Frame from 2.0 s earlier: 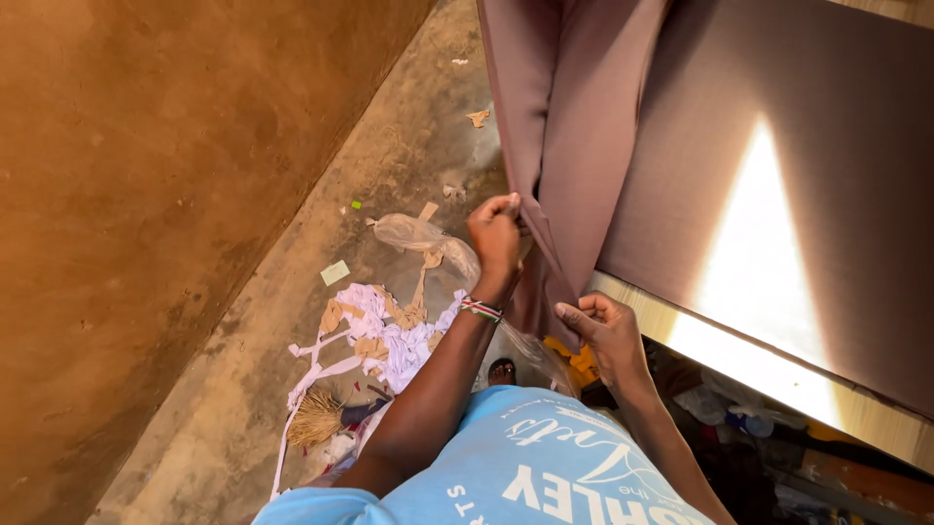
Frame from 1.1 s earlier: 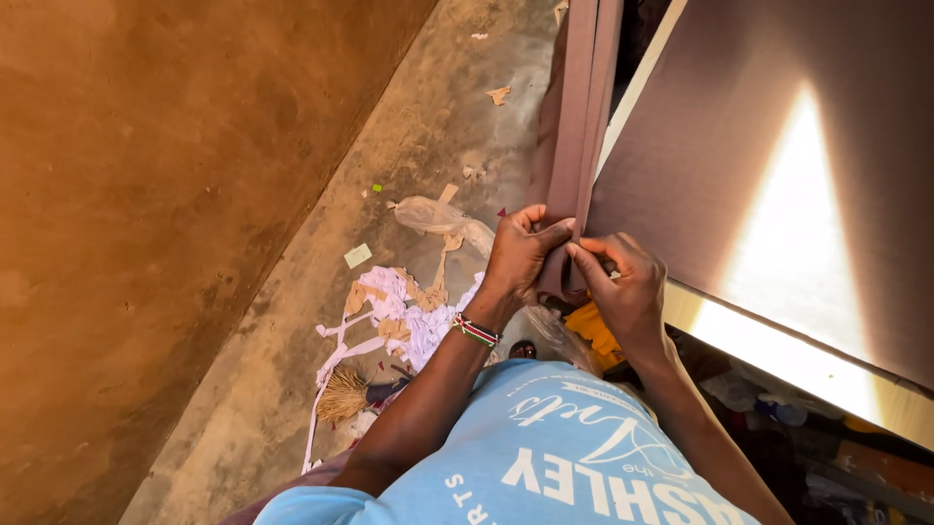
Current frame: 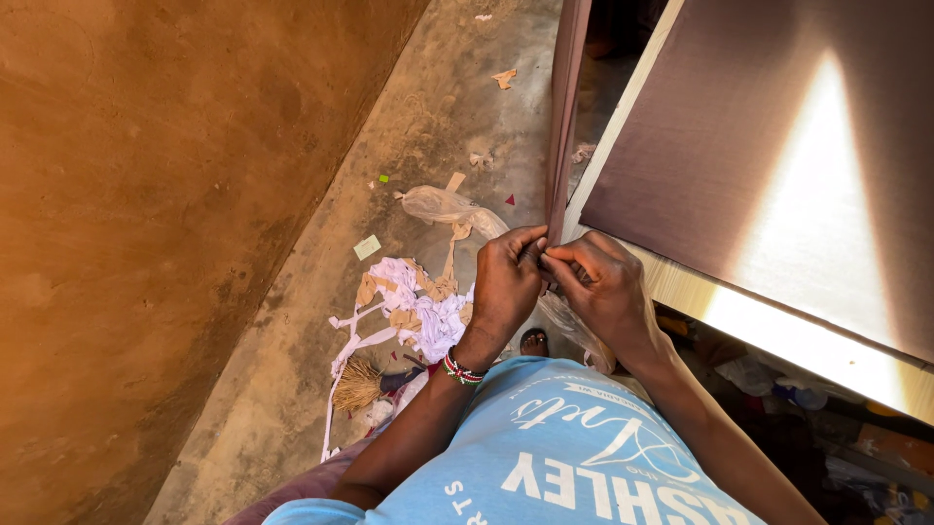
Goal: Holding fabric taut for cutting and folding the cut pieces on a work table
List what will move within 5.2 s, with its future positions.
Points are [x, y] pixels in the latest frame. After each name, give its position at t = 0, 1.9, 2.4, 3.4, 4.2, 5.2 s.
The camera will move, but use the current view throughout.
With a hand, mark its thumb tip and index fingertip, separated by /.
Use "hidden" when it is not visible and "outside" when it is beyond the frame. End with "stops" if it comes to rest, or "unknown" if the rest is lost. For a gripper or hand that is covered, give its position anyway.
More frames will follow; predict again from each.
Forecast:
plain mauve-brown fabric length: [566, 117] [364, 57] [532, 81] [913, 150] [885, 189] [913, 192]
right hand: [548, 256]/[548, 251] [512, 200]/[497, 193] [769, 319]/[777, 351] outside outside outside

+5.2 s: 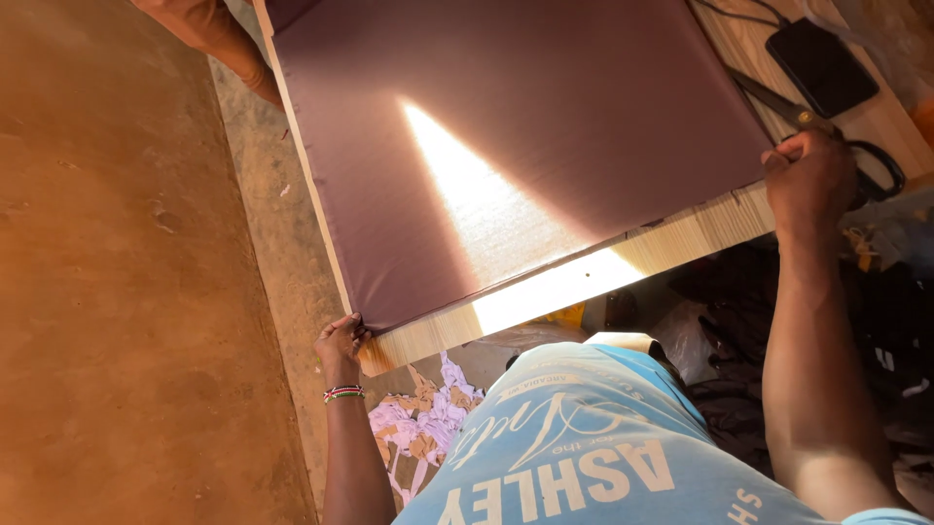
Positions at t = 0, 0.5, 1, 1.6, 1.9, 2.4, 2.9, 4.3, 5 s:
plain mauve-brown fabric length: [504, 139] [506, 116] [505, 46] [500, 12] [492, 21] [497, 20] [502, 17] stops
left hand: [357, 314]/[349, 317] [354, 313]/[338, 315] [650, 125]/[646, 131] [714, 121]/[697, 127] [714, 116]/[698, 124] [706, 119]/[696, 125] stops
right hand: [768, 152]/[781, 154] [750, 154]/[774, 135] [749, 138]/[761, 123] [715, 126]/[721, 120] [708, 133]/[718, 129] [720, 127]/[725, 119] [719, 129]/[730, 117] [719, 129]/[727, 119] [714, 130]/[723, 121]

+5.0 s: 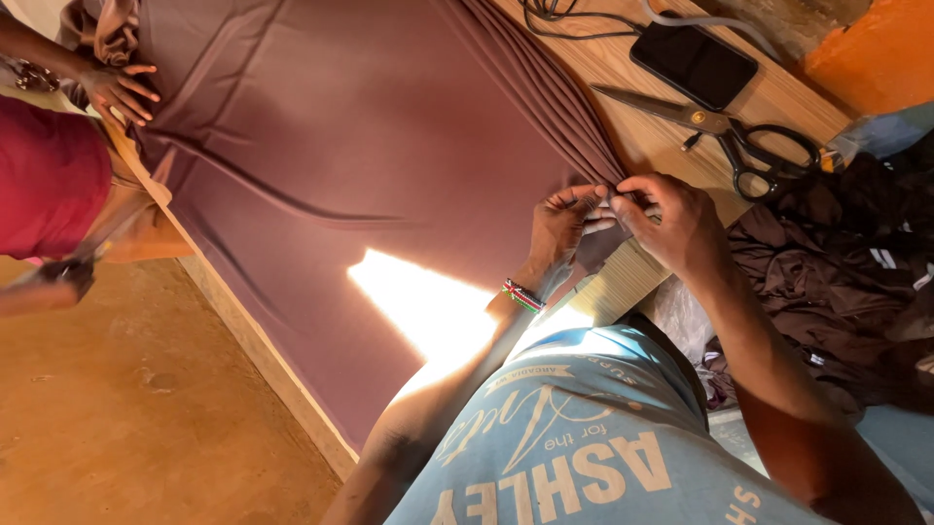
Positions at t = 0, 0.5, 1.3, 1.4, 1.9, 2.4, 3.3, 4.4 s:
plain mauve-brown fabric length: [379, 175] [379, 184] [368, 361] stops
left hand: [609, 190]/[607, 194] [609, 186]/[614, 186] [426, 348]/[427, 324] [392, 392]/[384, 367] [370, 433]/[340, 410] [378, 468]/[368, 448] [431, 425]/[397, 394] [445, 418]/[414, 386]
right hand: [620, 206]/[625, 194] [629, 198]/[639, 176] [759, 368]/[758, 358] [740, 410]/[734, 397] [600, 441]/[604, 426] [476, 417]/[471, 410] [622, 413]/[611, 403] [640, 228]/[640, 236]

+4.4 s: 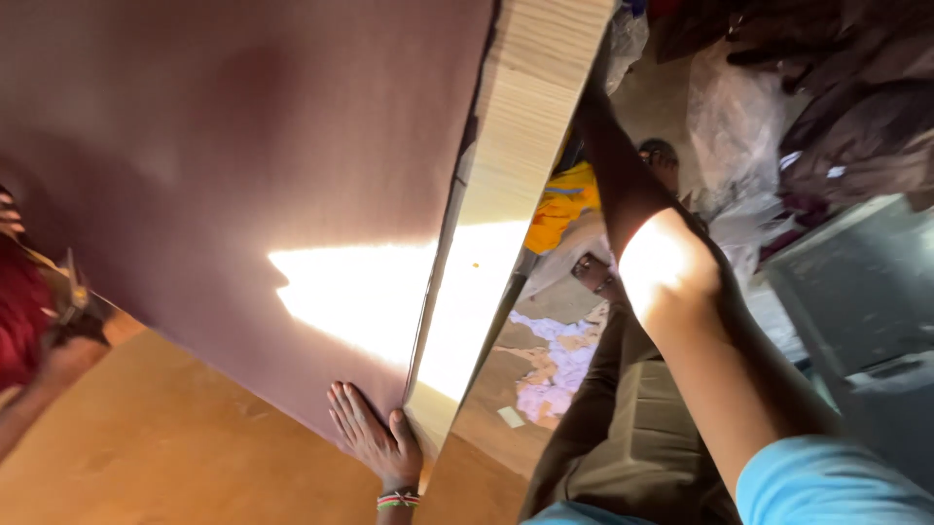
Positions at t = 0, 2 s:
left hand: [394, 417]/[345, 392] outside

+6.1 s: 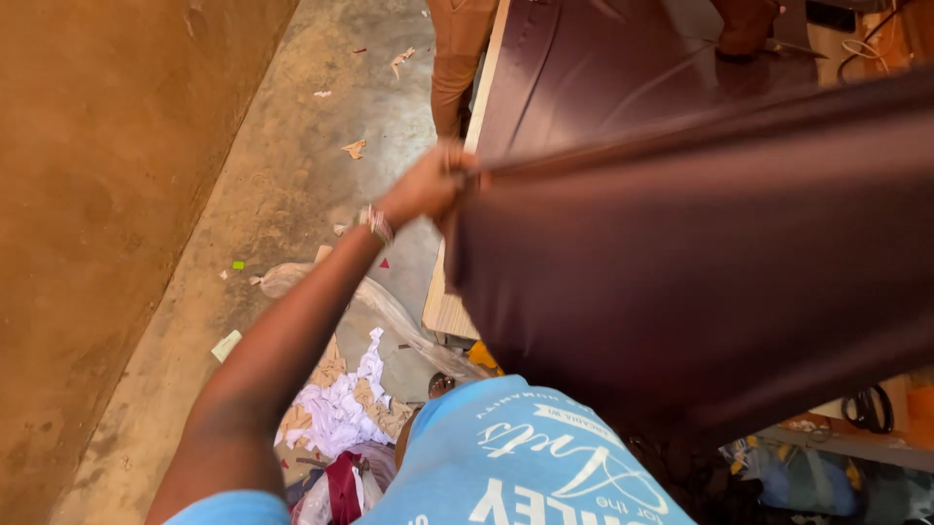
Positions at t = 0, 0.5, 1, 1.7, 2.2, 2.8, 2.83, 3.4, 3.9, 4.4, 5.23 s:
chalk-marked mauve-brown fabric piece: [686, 255] [681, 69] [654, 231] [630, 239] [614, 242] [610, 241] [609, 241] [602, 239] [606, 224] [630, 235] [609, 230]
left hand: [458, 185]/[483, 179] [383, 21]/[383, 19] [509, 303]/[527, 302] [497, 292]/[511, 277] [503, 281]/[508, 284] [503, 290]/[510, 293] [503, 290]/[510, 293] [521, 296]/[525, 292] [504, 280]/[510, 308] [499, 308]/[496, 309] [378, 254]/[377, 253]

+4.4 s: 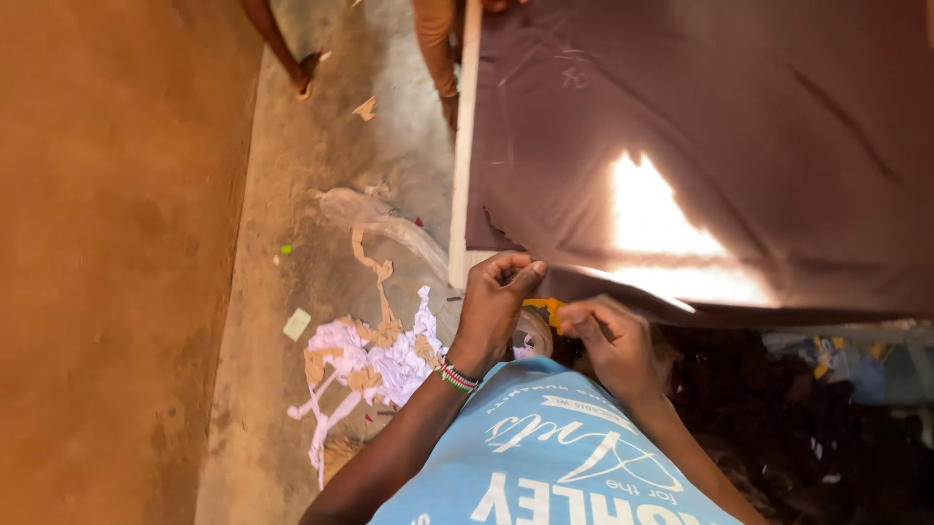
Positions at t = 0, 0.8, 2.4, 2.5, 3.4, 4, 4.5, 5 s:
chalk-marked mauve-brown fabric piece: [686, 160] [659, 159] [460, 78] [471, 47] [636, 94] [706, 84] [692, 124] [688, 152]
left hand: [543, 266]/[540, 267] [394, 257]/[394, 254] [59, 289]/[53, 301] unknown
right hand: [572, 311]/[553, 313] [890, 322]/[870, 312] [873, 228]/[869, 222] [877, 179]/[879, 175] [846, 203]/[850, 201] [903, 229]/[903, 224] [918, 255]/[910, 247] unknown

